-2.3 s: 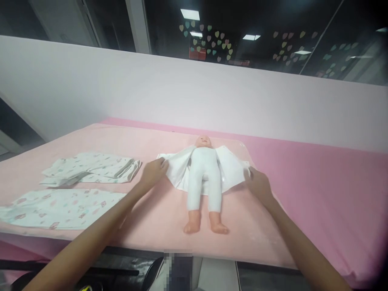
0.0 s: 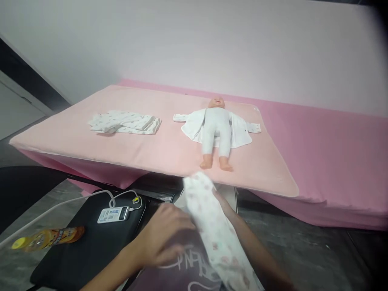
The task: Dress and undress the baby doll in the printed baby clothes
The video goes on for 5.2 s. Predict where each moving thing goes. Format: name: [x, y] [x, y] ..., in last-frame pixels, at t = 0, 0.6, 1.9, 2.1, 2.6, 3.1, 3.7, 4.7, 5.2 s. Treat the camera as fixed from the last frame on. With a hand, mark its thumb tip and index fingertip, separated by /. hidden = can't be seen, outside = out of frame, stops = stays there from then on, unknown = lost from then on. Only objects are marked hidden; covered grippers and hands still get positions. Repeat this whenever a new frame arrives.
white baby pants with pink print: hidden [226, 241] [241, 183] [242, 135] [227, 133] [223, 141] [231, 130] [231, 116] [234, 118]
left hand: [182, 237]/[190, 226] [222, 240]/[225, 229] [243, 169]/[250, 143] [258, 79]/[259, 77] [239, 59]/[230, 78] [247, 82]/[236, 90] [237, 89]/[229, 94] [231, 86]/[230, 85] [233, 83]/[232, 87]

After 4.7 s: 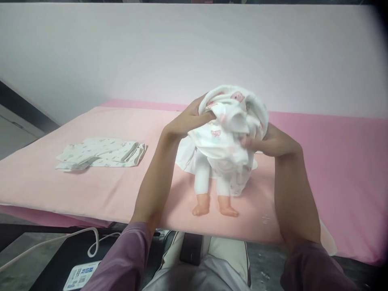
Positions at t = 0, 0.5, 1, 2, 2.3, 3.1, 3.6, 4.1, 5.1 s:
white baby pants with pink print: [230, 136] [233, 137] [236, 135] [213, 218] [214, 201] [222, 191] [222, 192] [219, 188] [219, 186]
baby doll: [209, 168] [209, 168] [209, 168] [209, 168] [211, 163] [218, 151] [214, 152] stops
right hand: [240, 143]/[226, 133] [244, 144]/[233, 134] [251, 115]/[241, 125] [212, 201]/[210, 192] [211, 190]/[208, 186] [228, 179]/[226, 178] [225, 181]/[221, 183] [229, 200]/[215, 183] [224, 178]/[220, 173]

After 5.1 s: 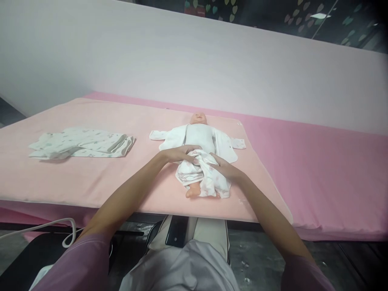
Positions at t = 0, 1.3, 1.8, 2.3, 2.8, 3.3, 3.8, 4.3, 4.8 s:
white baby pants with pink print: [202, 172] [204, 171] [201, 174] [201, 174] [201, 172] [202, 168] [207, 176] [217, 193] [210, 186]
left hand: [199, 166]/[205, 158] [201, 164]/[207, 161] [201, 165]/[205, 162] [199, 172]/[203, 166] [196, 174]/[199, 169] [193, 176]/[196, 170] [208, 171]/[210, 173] [212, 190]/[218, 180] [205, 183]/[211, 179]
right hand: [207, 165]/[205, 163] [208, 162]/[203, 161] [210, 174]/[201, 165] [210, 166]/[203, 168] [209, 168]/[202, 169] [212, 164]/[209, 172] [208, 180]/[209, 171] [220, 198]/[222, 196] [217, 185]/[215, 180]

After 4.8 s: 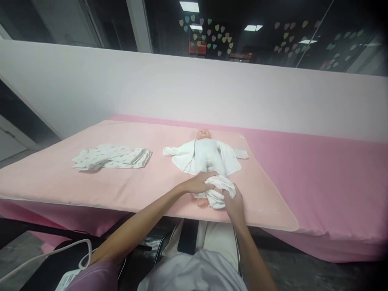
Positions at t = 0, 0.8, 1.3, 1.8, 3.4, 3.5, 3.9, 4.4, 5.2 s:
white baby pants with pink print: [218, 191] [218, 187] [218, 186] [213, 180] [205, 170] stops
left hand: [214, 187]/[218, 185] [220, 187]/[219, 180] [214, 187]/[217, 174] [209, 165]/[204, 173] [196, 145]/[191, 152] [199, 146]/[194, 152] [199, 145]/[195, 153] [199, 144]/[195, 150] [198, 146]/[195, 150]
right hand: [224, 190]/[222, 186] [223, 183]/[219, 180] [223, 189]/[221, 177] [220, 162]/[218, 169] unknown

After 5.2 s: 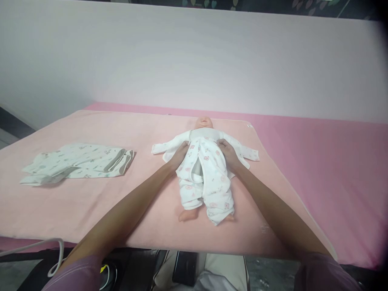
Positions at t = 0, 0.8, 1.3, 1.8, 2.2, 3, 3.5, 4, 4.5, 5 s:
white baby pants with pink print: [205, 176] [204, 177] [205, 176] [206, 174] [204, 173] [207, 171] [207, 171] [207, 168] [205, 164] [203, 171]
right hand: [216, 143]/[217, 146] [216, 141]/[215, 147] [217, 140]/[212, 142] [215, 140]/[215, 145] [211, 135]/[215, 139] unknown

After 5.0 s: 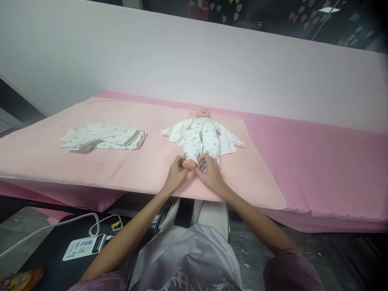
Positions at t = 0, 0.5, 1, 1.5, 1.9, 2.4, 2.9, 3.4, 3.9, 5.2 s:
white baby pants with pink print: [201, 144] [199, 149] [202, 148] [201, 151] stops
left hand: [191, 165]/[187, 161] [176, 184]/[175, 183] [205, 177]/[203, 176] [199, 181]/[201, 180] [178, 184]/[177, 177] [173, 188]/[175, 181] [192, 151]/[192, 149] [184, 152]/[180, 153] [171, 140]/[166, 142] [186, 150]/[181, 149]
right hand: [196, 167]/[200, 164] [207, 184]/[206, 178] [217, 177]/[219, 175] [220, 184]/[219, 180] [206, 192]/[205, 184] [205, 186]/[201, 184] [218, 155]/[211, 151] [218, 156]/[220, 160] [231, 150]/[236, 154] [215, 157]/[219, 158]

